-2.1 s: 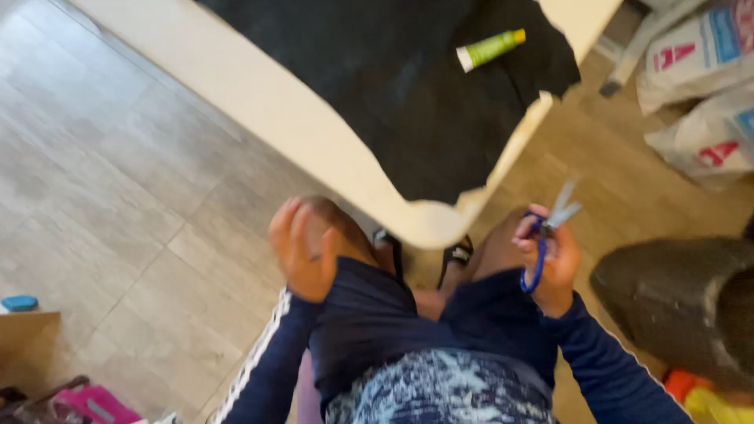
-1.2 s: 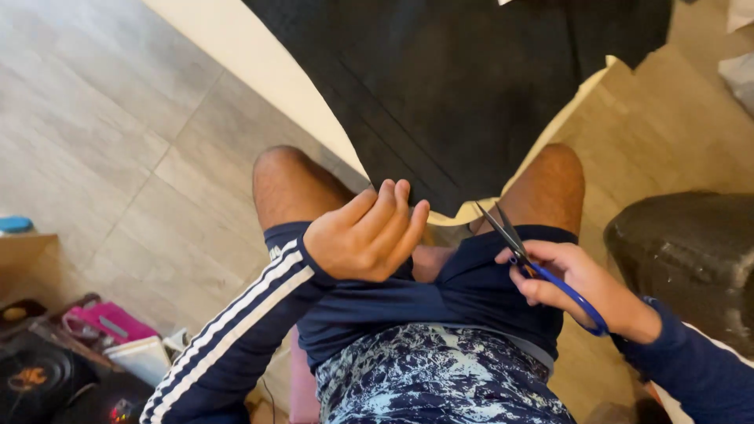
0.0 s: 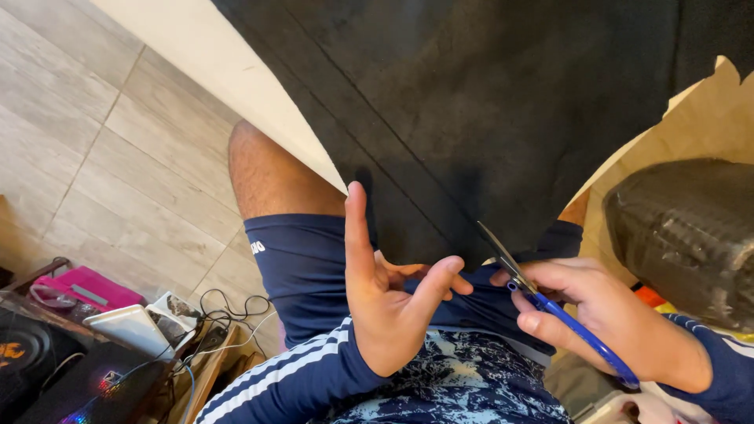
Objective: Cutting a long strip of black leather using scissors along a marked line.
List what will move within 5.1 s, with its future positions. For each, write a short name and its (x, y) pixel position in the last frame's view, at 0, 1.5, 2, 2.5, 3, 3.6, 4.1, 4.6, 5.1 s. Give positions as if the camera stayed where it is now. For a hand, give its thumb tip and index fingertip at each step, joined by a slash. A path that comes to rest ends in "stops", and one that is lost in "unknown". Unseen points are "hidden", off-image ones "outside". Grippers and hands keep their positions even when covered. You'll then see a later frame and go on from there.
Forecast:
blue-handled scissors: (537, 296) (533, 294) (531, 289) (531, 285) (532, 284) (532, 284) (529, 277) stops
black leather sheet: (471, 82) (453, 107) (448, 109) (445, 113) (440, 112) (438, 109) (428, 103) stops
left hand: (457, 261)/(354, 188) (456, 260)/(371, 185) (457, 262)/(371, 184) (458, 265)/(372, 184) (459, 264)/(374, 181) (459, 264)/(377, 183) (458, 268)/(372, 182) (458, 272)/(363, 183) (457, 272)/(365, 181)
right hand: (516, 315)/(492, 286) (514, 308)/(508, 294) (511, 304)/(501, 285) (509, 303)/(493, 282) (506, 298)/(501, 284) (509, 300)/(506, 290) (509, 296)/(500, 277) (505, 291)/(524, 303) (501, 298)/(532, 308)

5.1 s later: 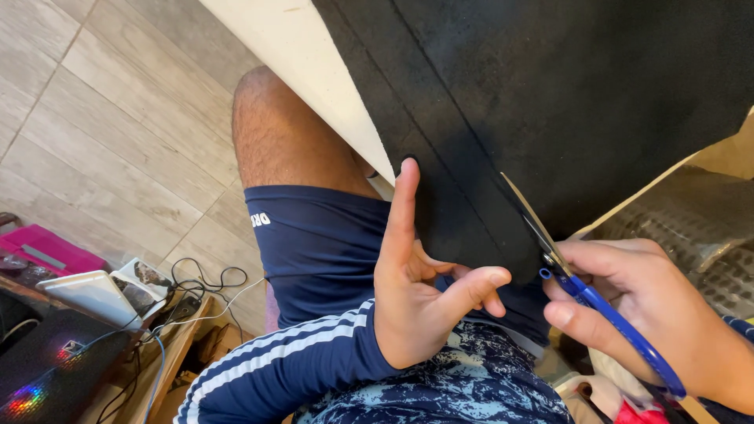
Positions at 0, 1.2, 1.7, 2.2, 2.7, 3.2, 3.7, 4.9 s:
blue-handled scissors: (568, 277) (568, 272) (569, 270) (571, 260) (570, 257) (570, 253) (568, 252) (553, 222)
black leather sheet: (536, 82) (534, 80) (533, 79) (531, 65) (529, 61) (532, 56) (532, 56) (541, 13)
left hand: (503, 273)/(404, 164) (506, 274)/(412, 164) (505, 273)/(412, 164) (456, 234)/(346, 146) (451, 237)/(348, 148) (456, 237)/(354, 146) (455, 240)/(358, 150) (463, 248)/(370, 150)
right hand: (543, 302)/(567, 312) (537, 280)/(579, 307) (536, 280)/(574, 302) (544, 278)/(542, 275) (542, 280)/(556, 298) (535, 264)/(545, 280) (531, 265)/(565, 289) (524, 240)/(543, 269)

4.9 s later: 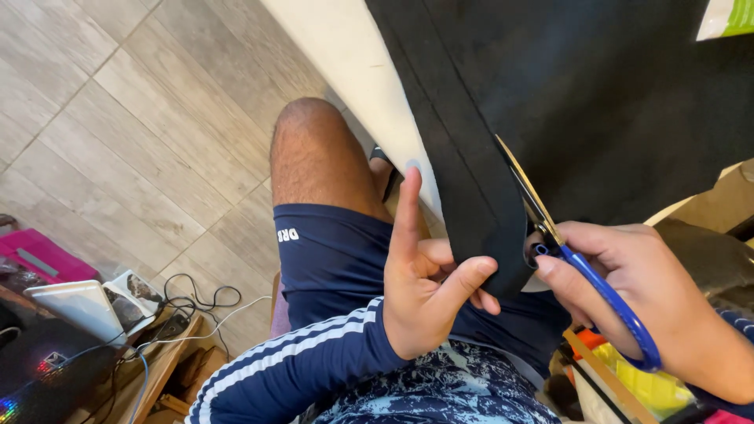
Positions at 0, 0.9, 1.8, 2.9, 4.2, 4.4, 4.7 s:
blue-handled scissors: (562, 246) (558, 229) (552, 217) (537, 179) (523, 143) (525, 143) (518, 128)
black leather sheet: (560, 77) (556, 65) (561, 35) outside outside outside outside
left hand: (486, 263)/(405, 174) (487, 263)/(402, 175) (491, 266)/(408, 177) (494, 265)/(418, 173) (496, 266)/(420, 176) (497, 266)/(420, 177) (499, 269)/(426, 182)
right hand: (537, 260)/(553, 288) (534, 239)/(574, 279) (531, 226)/(561, 266) (513, 192)/(532, 231) (494, 154)/(531, 200) (494, 156)/(531, 201) (488, 142)/(526, 192)

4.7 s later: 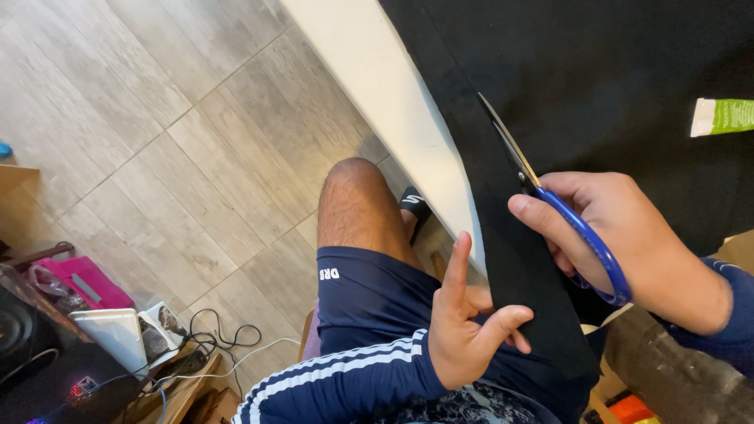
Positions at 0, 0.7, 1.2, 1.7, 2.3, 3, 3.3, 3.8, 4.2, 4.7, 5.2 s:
blue-handled scissors: (540, 191) (536, 188) (568, 233) (734, 228) (575, 183) (581, 219) (573, 191) (608, 120) (572, 219) (565, 212) (604, 192)
black leather sheet: (565, 71) (565, 56) outside stops
left hand: (525, 311)/(460, 230) (520, 308)/(452, 231) (312, 271)/(256, 249) (314, 286)/(315, 271) (289, 251)/(290, 251) (244, 189)/(242, 190) (214, 189)/(212, 197) (352, 256)/(347, 227) (342, 168)/(336, 147) (318, 125)/(317, 104) (297, 184)/(302, 156)
right hand: (515, 200)/(548, 243) (513, 195)/(549, 235) (540, 236)/(559, 279) (680, 244)/(725, 203) (542, 204)/(585, 145) (569, 242)/(586, 185) (541, 211)/(598, 153) (551, 138)/(632, 70) (531, 228)/(572, 200) (556, 231)/(574, 189) (558, 195)/(638, 151)

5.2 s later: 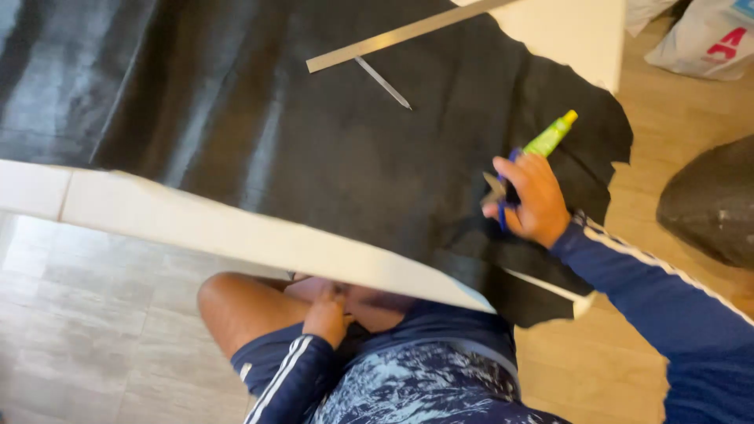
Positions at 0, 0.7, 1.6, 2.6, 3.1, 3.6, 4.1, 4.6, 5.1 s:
blue-handled scissors: (504, 191) (535, 274) (515, 277) (481, 267) (484, 268) (486, 271) (488, 271) (491, 271) (486, 266)
black leather sheet: (300, 100) (300, 100) (382, 193) (394, 200) (393, 205) (393, 203) (397, 204) (397, 205) (402, 199)
left hand: (353, 317)/(343, 297) (436, 263)/(431, 266) (434, 270)/(419, 296) (413, 254)/(403, 287) stops
right hand: (485, 210)/(497, 161) (532, 291)/(509, 275) (516, 292)/(498, 290) (476, 286)/(464, 279) (481, 287)/(467, 272) (482, 289)/(471, 277) (484, 288)/(473, 275) (486, 290)/(484, 278) (481, 283)/(471, 271)

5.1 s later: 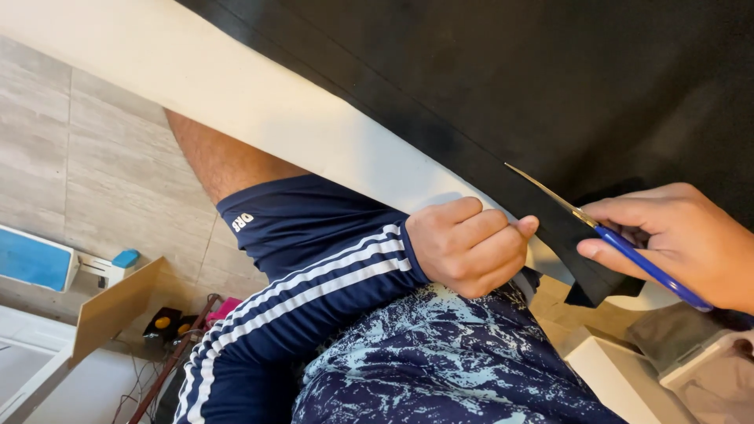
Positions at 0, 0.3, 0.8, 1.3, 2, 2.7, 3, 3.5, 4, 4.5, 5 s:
blue-handled scissors: (598, 228) (596, 226) (582, 216) (570, 206) (561, 197) (549, 185) (547, 186) (546, 182) (535, 174) (525, 163) (518, 159)
black leather sheet: (512, 71) (512, 67) (505, 66) (502, 62) (497, 56) (494, 47) (490, 43) (476, 24) (465, 20) (456, 15) (447, 10)
left hand: (537, 221)/(501, 247) (534, 217)/(500, 244) (535, 220)/(506, 241) (535, 224)/(504, 243) (532, 231)/(508, 245) (530, 234)/(509, 243) (522, 247)/(517, 236) (430, 153)/(415, 189) (432, 155)/(412, 197) stops
right hand: (582, 250)/(568, 222) (579, 247)/(573, 225) (566, 237)/(555, 211) (556, 227)/(546, 213) (547, 218)/(541, 202) (536, 206)/(532, 189) (532, 206)/(540, 196) (530, 203)/(531, 192) (518, 195)/(518, 190) (508, 186)/(508, 176) (501, 181)/(504, 173)

